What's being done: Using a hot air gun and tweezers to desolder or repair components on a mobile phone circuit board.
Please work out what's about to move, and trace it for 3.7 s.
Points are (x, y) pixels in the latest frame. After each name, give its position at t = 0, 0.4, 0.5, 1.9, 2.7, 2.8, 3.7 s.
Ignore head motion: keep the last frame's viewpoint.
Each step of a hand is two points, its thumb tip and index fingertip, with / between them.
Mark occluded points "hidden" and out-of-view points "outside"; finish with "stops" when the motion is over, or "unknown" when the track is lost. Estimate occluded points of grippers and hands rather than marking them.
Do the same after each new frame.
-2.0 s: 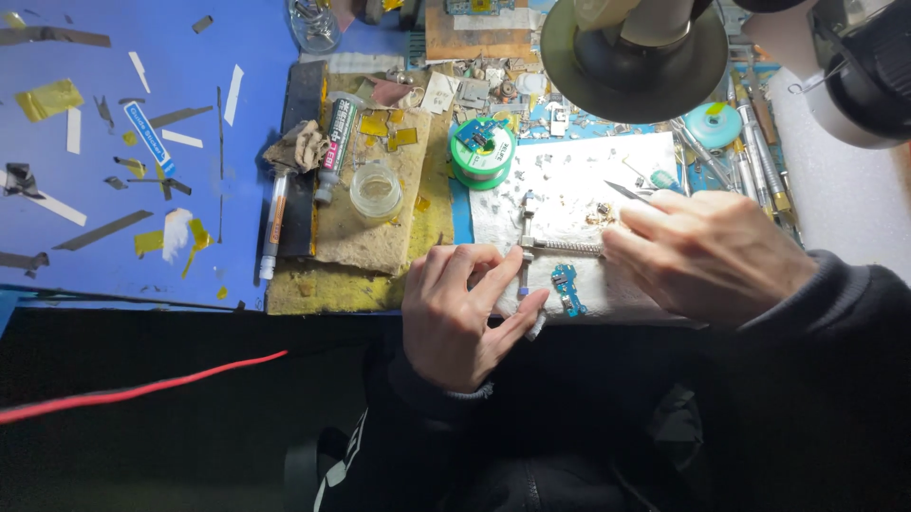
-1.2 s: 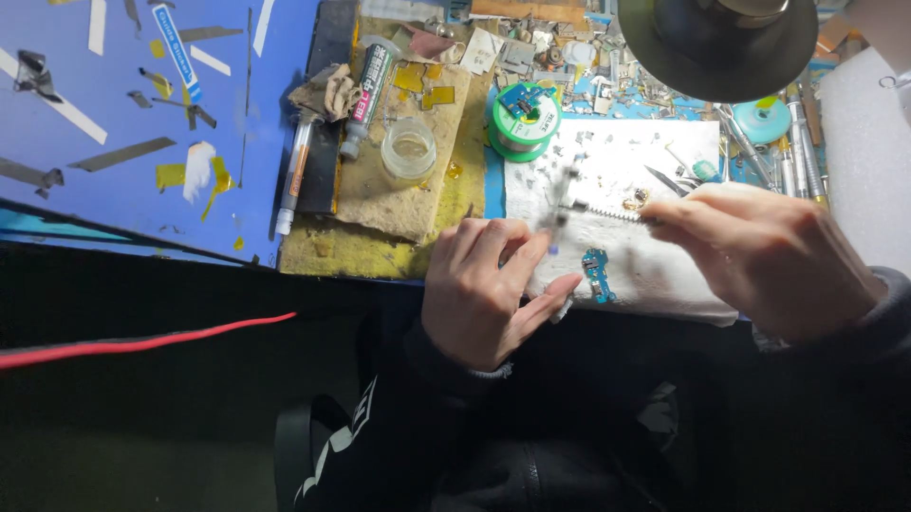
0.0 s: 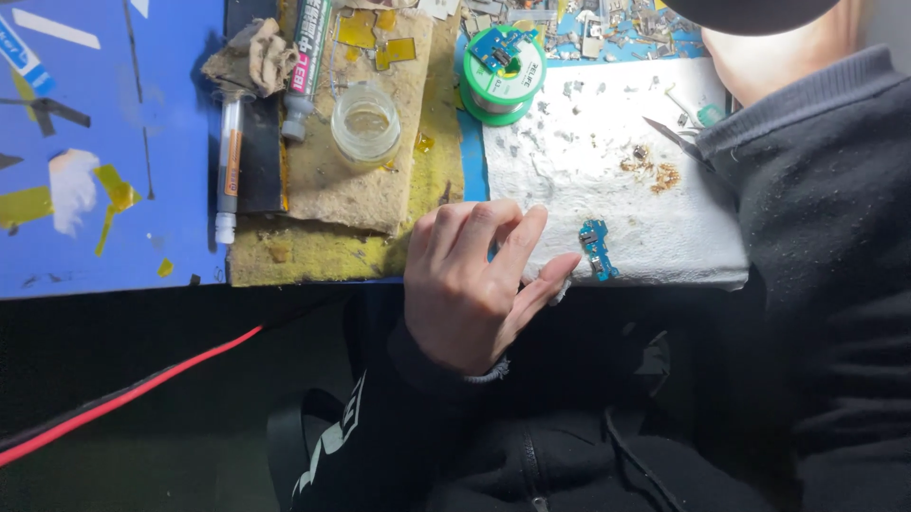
left hand: (570, 259)/(540, 209) (576, 256)/(547, 207) (578, 257)/(551, 208) (574, 240)/(555, 204) (563, 216)/(541, 188) (564, 209)/(541, 186) (570, 198)/(546, 179)

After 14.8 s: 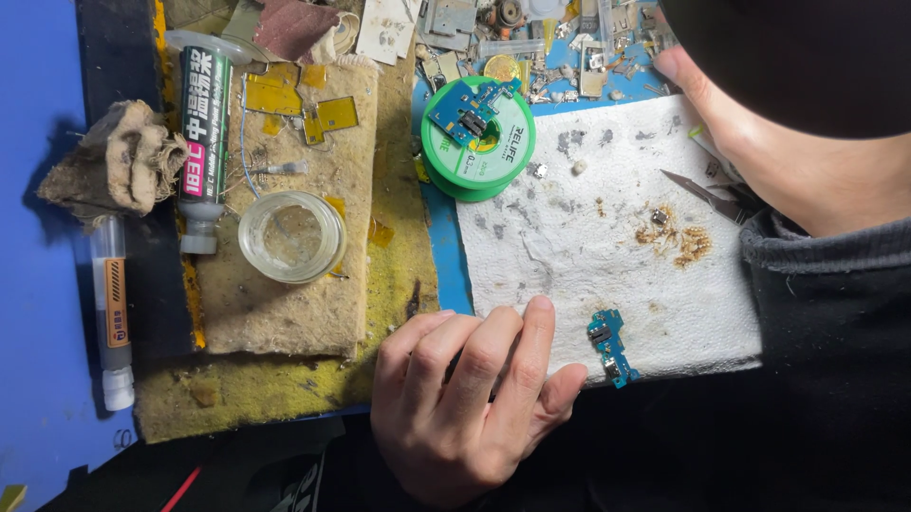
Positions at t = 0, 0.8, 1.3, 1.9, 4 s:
left hand: (579, 354)/(539, 304) (572, 342)/(534, 293) (573, 346)/(534, 297) (575, 348)/(537, 298) (596, 402)/(551, 323)
right hand: (729, 59)/(734, 33) (669, 49)/(676, 74) (669, 73)/(648, 50) (660, 64)/(626, 81) (733, 170)/(734, 132)

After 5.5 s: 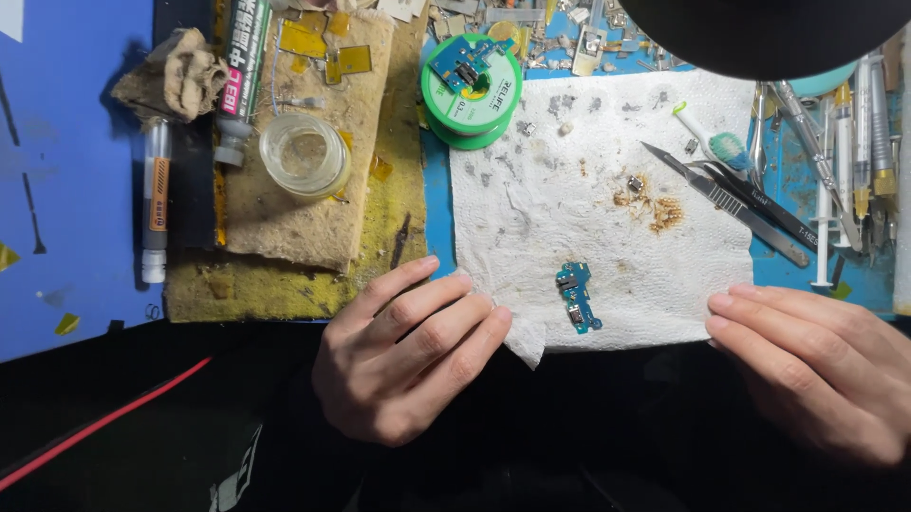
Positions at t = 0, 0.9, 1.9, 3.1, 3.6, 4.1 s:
stained white paper towel: (602, 213) (606, 215) (617, 200) stops
left hand: (479, 341)/(501, 311) (482, 345)/(497, 311) (540, 308)/(544, 259) (527, 273)/(516, 227) (532, 258)/(517, 211) (539, 274)/(527, 225)
right hand: (729, 340)/(716, 313) (725, 338)/(720, 317) (730, 242)/(737, 213) unknown

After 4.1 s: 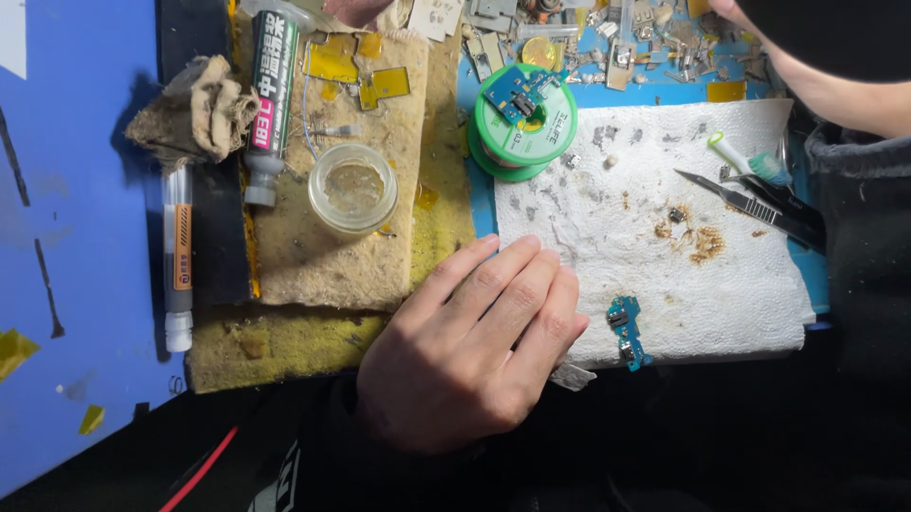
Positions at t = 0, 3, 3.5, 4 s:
left hand: (583, 321)/(569, 270) (606, 322)/(604, 268) (613, 325)/(608, 271) (612, 326)/(607, 271)

